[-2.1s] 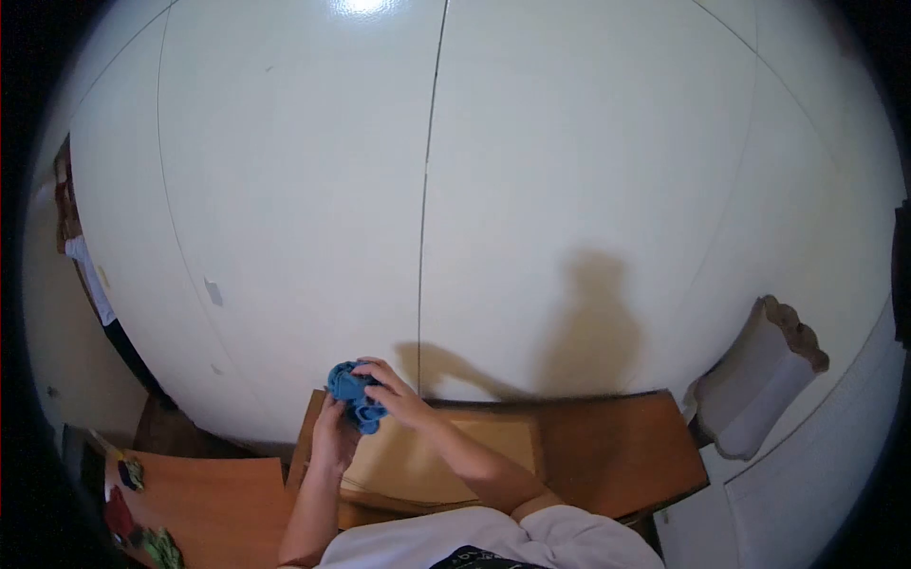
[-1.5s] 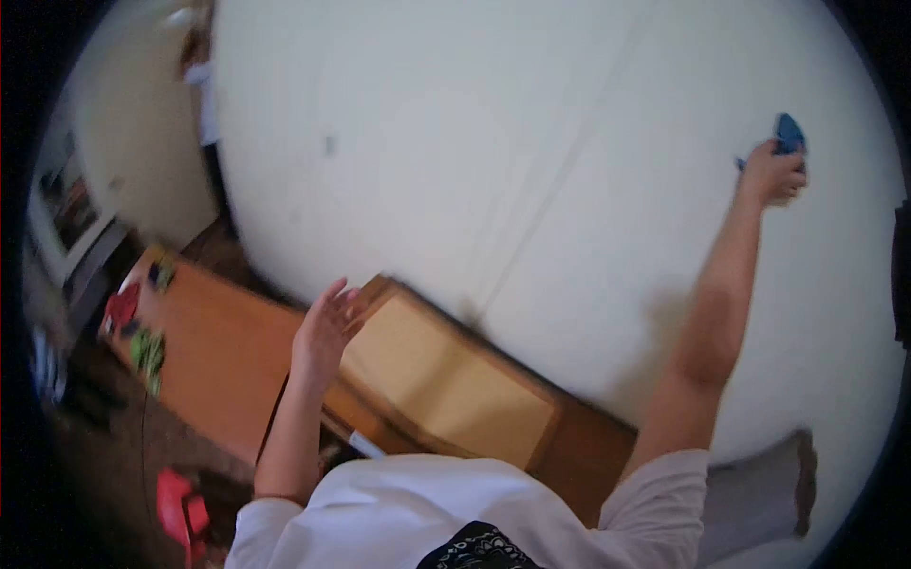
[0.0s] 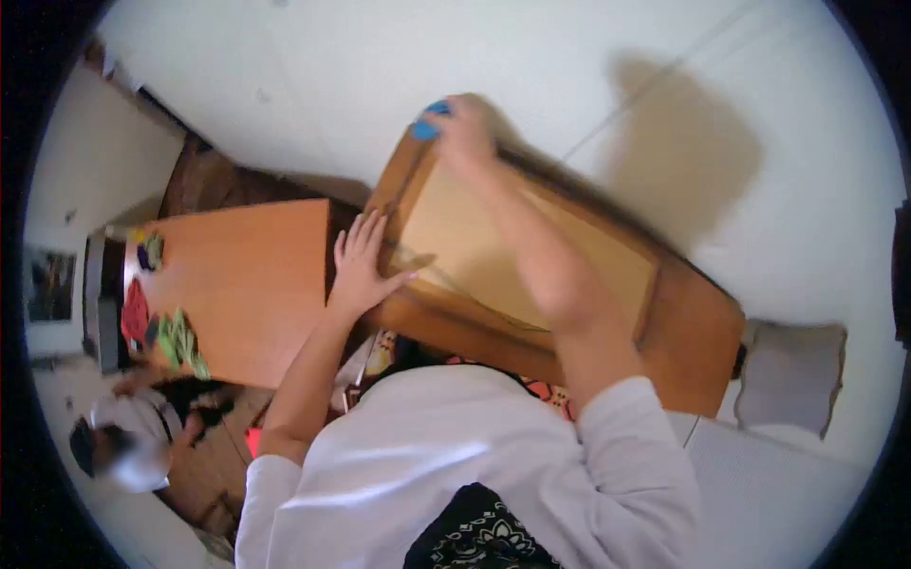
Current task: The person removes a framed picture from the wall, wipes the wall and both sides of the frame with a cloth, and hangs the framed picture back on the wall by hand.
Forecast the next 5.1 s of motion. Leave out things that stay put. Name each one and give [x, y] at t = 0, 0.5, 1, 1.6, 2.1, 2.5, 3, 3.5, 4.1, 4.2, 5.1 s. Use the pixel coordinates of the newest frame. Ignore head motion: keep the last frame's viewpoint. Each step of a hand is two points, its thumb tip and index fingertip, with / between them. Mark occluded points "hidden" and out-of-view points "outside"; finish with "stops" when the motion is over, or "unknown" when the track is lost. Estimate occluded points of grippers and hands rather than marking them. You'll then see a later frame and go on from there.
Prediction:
blue cloth: [430, 121] [472, 155] [593, 218] [665, 271] [667, 299] [597, 316] [664, 272] [649, 355] [618, 369] [601, 364] [464, 313]
left hand: [410, 272]/[382, 215] [434, 249]/[403, 187] [434, 254]/[405, 191] [429, 249]/[407, 189] [544, 294]/[547, 238] [585, 317]/[589, 302] [550, 325]/[562, 290] [546, 324]/[561, 292] [489, 268]/[489, 234] [468, 259]/[464, 227] [454, 317]/[446, 296]
right hand: [446, 135]/[429, 119] [483, 171]/[470, 157] [601, 232]/[594, 216] [675, 270]/[669, 262] [681, 299]/[676, 277] [601, 337]/[607, 299] [669, 282]/[672, 263] [659, 366]/[654, 348] [618, 386]/[620, 364] [602, 382]/[602, 360] [472, 312]/[467, 289]

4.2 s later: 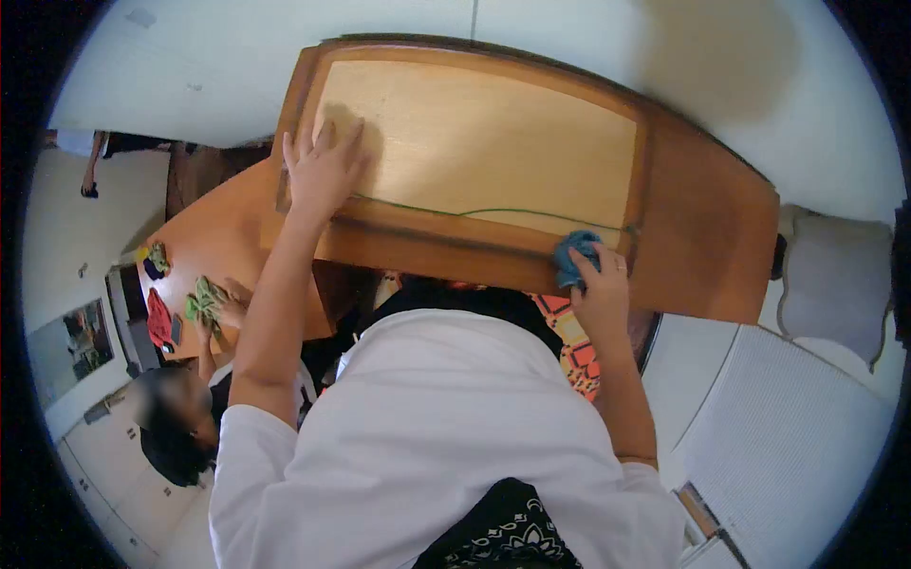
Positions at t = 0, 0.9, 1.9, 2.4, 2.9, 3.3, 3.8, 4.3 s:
blue cloth: [575, 257] [361, 217] [241, 200] [257, 130] [281, 52] [404, 43] [587, 80] [668, 127]
left hand: [370, 156]/[358, 122] [337, 223]/[329, 202] [304, 244]/[281, 218] [295, 244]/[273, 219] [289, 244]/[265, 218] [293, 238]/[273, 214] [305, 228]/[288, 205] [301, 224]/[278, 208]
right hand: [582, 282]/[574, 251] [375, 214]/[372, 189] [253, 196]/[236, 196] [263, 115]/[250, 120] [284, 40]/[278, 33] [405, 32]/[405, 22] [602, 79]/[603, 64] [667, 114]/[682, 108]

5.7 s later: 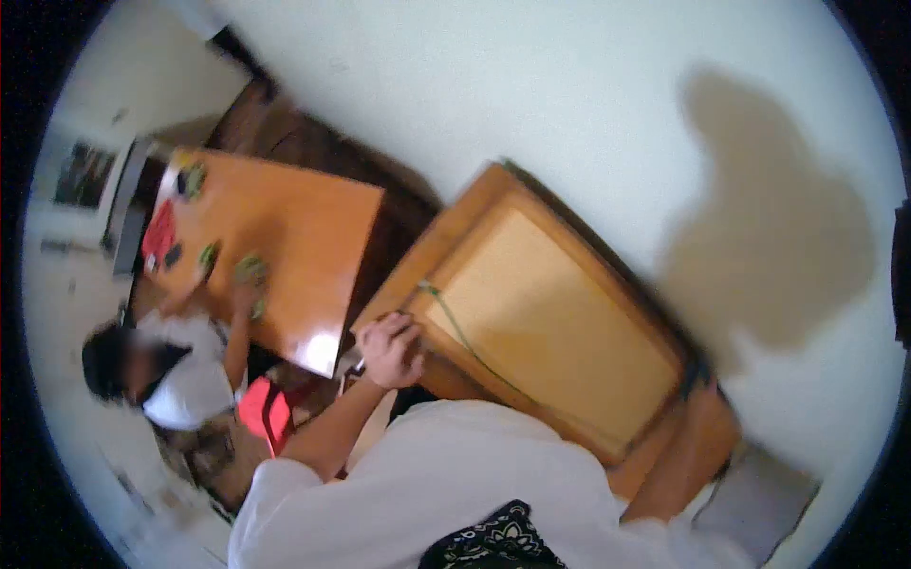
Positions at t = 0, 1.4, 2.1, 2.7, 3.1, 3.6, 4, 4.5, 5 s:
blue cloth: [695, 374] [610, 475] [666, 503] [755, 480] [790, 446] [687, 379] [774, 437] [759, 459] [785, 484]
framed car picture: [551, 321] [589, 361] [625, 394] [668, 407] [687, 401] [676, 342] [670, 336] [678, 340] [691, 358]
left hand: [416, 351]/[416, 328] [449, 363]/[438, 319] [463, 365]/[437, 312] [550, 280]/[545, 232] [610, 262]/[598, 206] [603, 229]/[610, 213] [605, 230]/[610, 214] [644, 235]/[647, 215] [758, 344]/[723, 292]
right hand: [716, 359]/[718, 350] [624, 475]/[627, 461] [682, 500]/[679, 489] [770, 474]/[765, 462] [796, 454]/[814, 430] [675, 389]/[695, 381] [776, 445]/[792, 435] [770, 465]/[776, 452] [785, 482]/[787, 479]

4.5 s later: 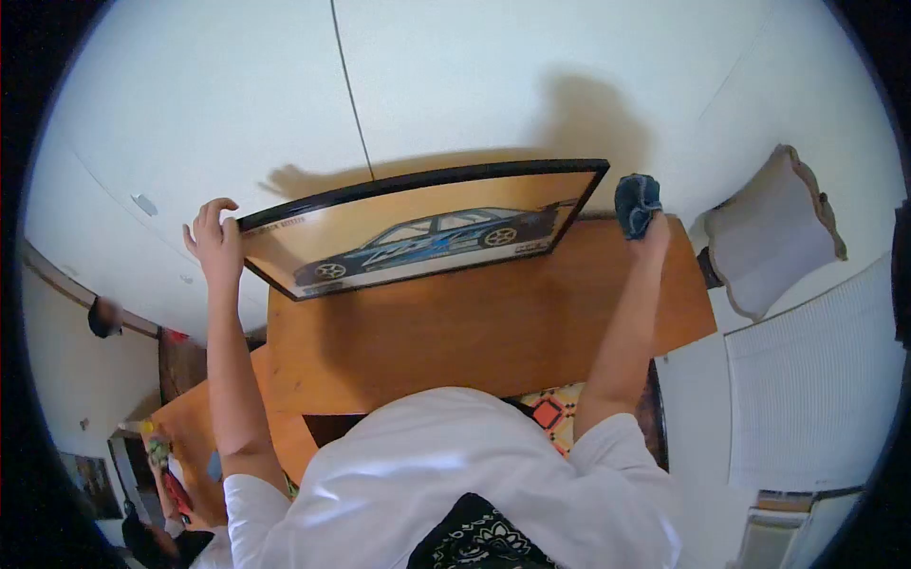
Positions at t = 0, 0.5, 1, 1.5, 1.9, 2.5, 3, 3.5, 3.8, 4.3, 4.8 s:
blue cloth: [636, 203] [666, 173] [636, 178] [593, 308] [612, 311] [621, 293] [606, 306] [623, 308] [648, 215] [559, 248] [583, 236]
framed car picture: [424, 230] [435, 227] [433, 224] [441, 227] [440, 227] [440, 226] [439, 224] [440, 223] [445, 221] [442, 222] [452, 220]
left hand: [228, 216]/[231, 209] [324, 172]/[308, 184] [324, 175]/[309, 189] [322, 175]/[311, 184] [320, 174]/[312, 181] [320, 172]/[313, 185] [320, 171]/[311, 189] [321, 172]/[313, 187] [320, 188]/[319, 188] [347, 220]/[341, 191] [404, 199]/[384, 186]
right hand: [652, 192]/[642, 180] [653, 170]/[669, 171] [649, 172]/[641, 172] [609, 284]/[614, 286] [636, 274]/[635, 286] [670, 286]/[662, 283] [609, 305]/[629, 291] [639, 302]/[636, 296] [648, 223]/[652, 210] [561, 239]/[561, 234] [587, 227]/[586, 218]

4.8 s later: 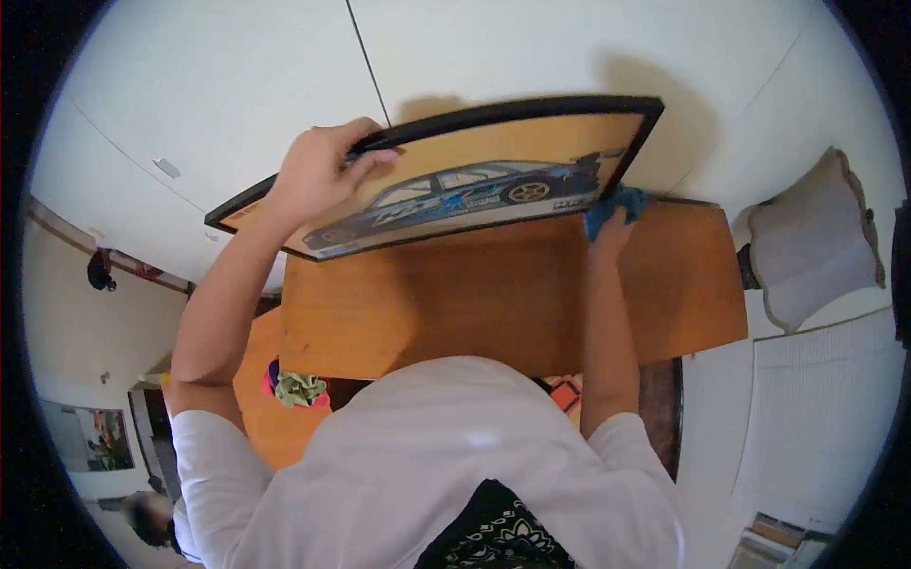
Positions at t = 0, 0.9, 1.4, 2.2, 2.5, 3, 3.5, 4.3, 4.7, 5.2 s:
blue cloth: [613, 211] [458, 235] [523, 237] [459, 292] [557, 296] [623, 275] [577, 267] [568, 242] [568, 244] [549, 251]
framed car picture: [448, 179] [443, 153] [338, 190] [314, 211] [381, 208] [436, 196] [436, 193] [409, 191] stops
left hand: [392, 155]/[375, 142] [277, 131]/[276, 116] [222, 136]/[215, 128] [201, 173]/[194, 172] [313, 159]/[300, 141] [412, 154]/[395, 141] [419, 164]/[412, 144] [352, 174]/[343, 168] [353, 171]/[343, 169] [354, 166]/[342, 168]
right hand: [617, 202]/[618, 192] [455, 225]/[452, 216] [537, 236]/[531, 218] [475, 287]/[468, 273] [579, 285]/[568, 276] [616, 271]/[638, 259] [566, 277]/[576, 249] [561, 250]/[565, 224] [560, 250]/[564, 226] [538, 261]/[541, 240]

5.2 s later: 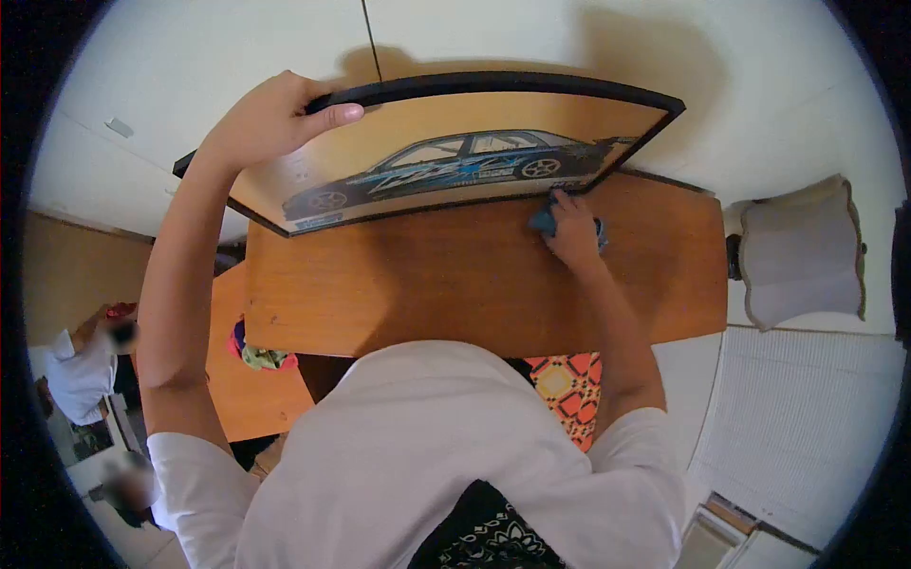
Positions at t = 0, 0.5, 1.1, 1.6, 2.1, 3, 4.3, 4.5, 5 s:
blue cloth: [562, 225] [467, 237] [361, 252] [348, 248] [357, 263] [379, 297] [460, 248] [448, 255] [454, 253]
framed car picture: [438, 151] [401, 158] [354, 169] [352, 153] [341, 161] [339, 182] [381, 155] [371, 162] [382, 170]
left hand: [362, 112]/[339, 111] [358, 108]/[346, 103] [360, 106]/[344, 106] [363, 105]/[363, 93] [353, 112]/[358, 83] [345, 124]/[330, 112] [372, 380]/[383, 376] [370, 386]/[377, 373] [243, 453]/[244, 430]
right hand: [548, 234]/[554, 211] [452, 251]/[452, 224] [336, 255]/[338, 239] [304, 260]/[297, 245] [320, 277]/[313, 255] [378, 274]/[371, 245] [483, 131]/[474, 57] [471, 137]/[459, 54] [494, 134]/[486, 59]

